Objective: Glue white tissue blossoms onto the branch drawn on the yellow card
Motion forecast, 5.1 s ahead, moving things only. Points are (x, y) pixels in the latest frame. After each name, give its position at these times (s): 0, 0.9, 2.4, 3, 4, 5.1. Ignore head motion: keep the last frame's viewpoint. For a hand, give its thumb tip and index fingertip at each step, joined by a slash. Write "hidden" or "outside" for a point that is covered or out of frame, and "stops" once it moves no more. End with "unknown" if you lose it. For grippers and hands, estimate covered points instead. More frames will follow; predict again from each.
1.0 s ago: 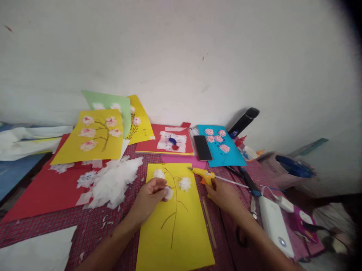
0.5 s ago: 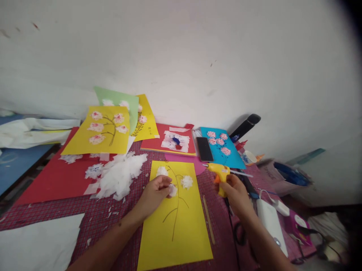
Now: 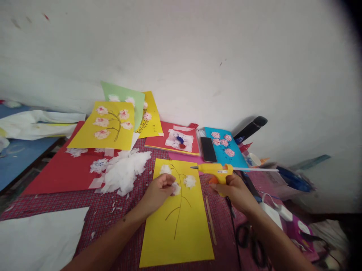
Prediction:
yellow hot glue gun: (218, 172) (203, 161) (190, 160) (191, 163) stops
right hand: (210, 186)/(211, 183) (204, 170)/(203, 169) (195, 168)/(201, 167) (197, 168)/(201, 168) (198, 167)/(198, 169) (199, 169)/(198, 170)

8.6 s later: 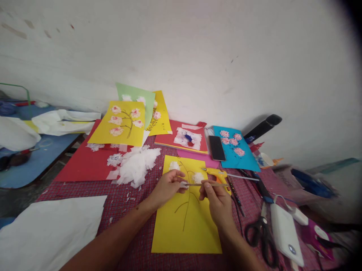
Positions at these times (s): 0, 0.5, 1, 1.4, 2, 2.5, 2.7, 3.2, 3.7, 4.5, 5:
wooden pencil-like stick: (200, 184) (202, 179) (197, 169) (198, 156) (196, 157) (195, 159) (196, 161) (199, 162) (201, 163) (203, 163) (205, 163)
small white tissue piece: (183, 187) (185, 186) (188, 183) (193, 167) (196, 175) stops
left hand: (185, 184)/(185, 177) (188, 182)/(186, 178) (192, 190)/(195, 182) (192, 171)/(194, 169) (189, 171)/(193, 171) (187, 173)/(191, 174) (188, 175)/(191, 177) (189, 176)/(191, 177) (189, 177)/(191, 178) stops
right hand: (206, 184)/(202, 186) (200, 179)/(198, 178) (195, 171)/(196, 177) (196, 161)/(197, 165) (196, 163)/(198, 165) (196, 165)/(197, 168) (196, 165)/(197, 169) (198, 162)/(199, 167) (200, 162)/(200, 167) (202, 160)/(204, 166) (205, 159)/(205, 164)

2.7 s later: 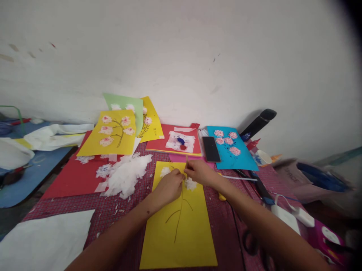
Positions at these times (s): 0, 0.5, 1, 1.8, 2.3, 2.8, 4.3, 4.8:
wooden pencil-like stick: (187, 166) (190, 166) (191, 168) (193, 168) (196, 167) (196, 168) (232, 196) (224, 233)
right hand: (187, 171)/(188, 174) (188, 167)/(190, 173) (190, 167)/(190, 172) (192, 165)/(194, 171) (195, 163)/(196, 168) (195, 165)/(197, 170) (229, 197)/(226, 193) (223, 235)/(219, 229)

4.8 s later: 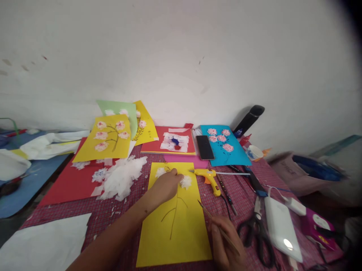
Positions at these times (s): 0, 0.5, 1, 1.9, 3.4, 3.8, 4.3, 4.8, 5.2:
wooden pencil-like stick: (217, 226) (219, 226) (219, 227) (208, 223) (199, 226) (199, 226) (199, 226) (199, 226) (201, 220)
left hand: (173, 183)/(181, 182) (176, 180)/(182, 177) (177, 178)/(180, 178) (171, 183)/(170, 186) (185, 221)/(189, 213) (181, 232)/(186, 215) (165, 220)/(168, 203) (122, 267)/(136, 249) (134, 261)/(144, 249)
right hand: (215, 229)/(212, 222) (215, 228)/(211, 223) (215, 227)/(211, 222) (209, 228)/(204, 218) (206, 234)/(200, 226) (205, 234)/(200, 227) (204, 234)/(199, 228) (198, 233)/(196, 227) (203, 228)/(199, 224)

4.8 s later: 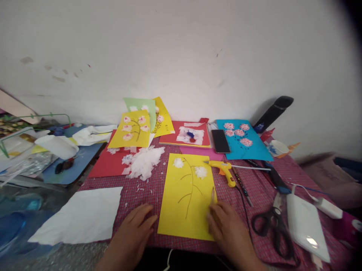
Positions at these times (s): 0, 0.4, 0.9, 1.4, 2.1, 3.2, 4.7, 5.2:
wooden pencil-like stick: (212, 205) (214, 204) (219, 217) (234, 229) (223, 224) (216, 202) (226, 210) (227, 212)
left hand: (147, 227)/(157, 217) (156, 224)/(164, 218) (174, 255)/(184, 235) (160, 233)/(169, 218) (162, 236)/(171, 223) (163, 230)/(172, 220) (178, 144)/(177, 148) (163, 142)/(165, 138)
right hand: (211, 215)/(209, 210) (216, 212)/(212, 209) (223, 226)/(217, 218) (227, 234)/(218, 225) (222, 234)/(210, 223) (208, 208)/(204, 202) (224, 218)/(217, 218) (225, 218)/(217, 219)

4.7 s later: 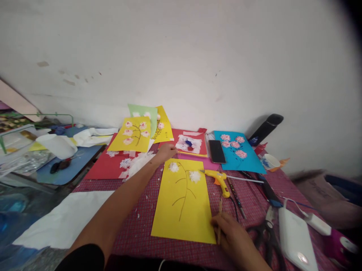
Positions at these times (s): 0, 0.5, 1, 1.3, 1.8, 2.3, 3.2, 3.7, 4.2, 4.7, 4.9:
wooden pencil-like stick: (220, 220) (220, 222) (221, 205) (222, 207) (222, 182) (213, 175) (199, 166) stops
left hand: (176, 151)/(175, 154) (162, 148)/(165, 145) (153, 236)/(160, 223) (155, 239)/(162, 227) (156, 235)/(163, 225) (156, 234)/(161, 234) unknown
right hand: (218, 228)/(210, 228) (218, 228)/(211, 229) (226, 234)/(211, 211) (229, 219)/(215, 214) (226, 186)/(227, 187) unknown

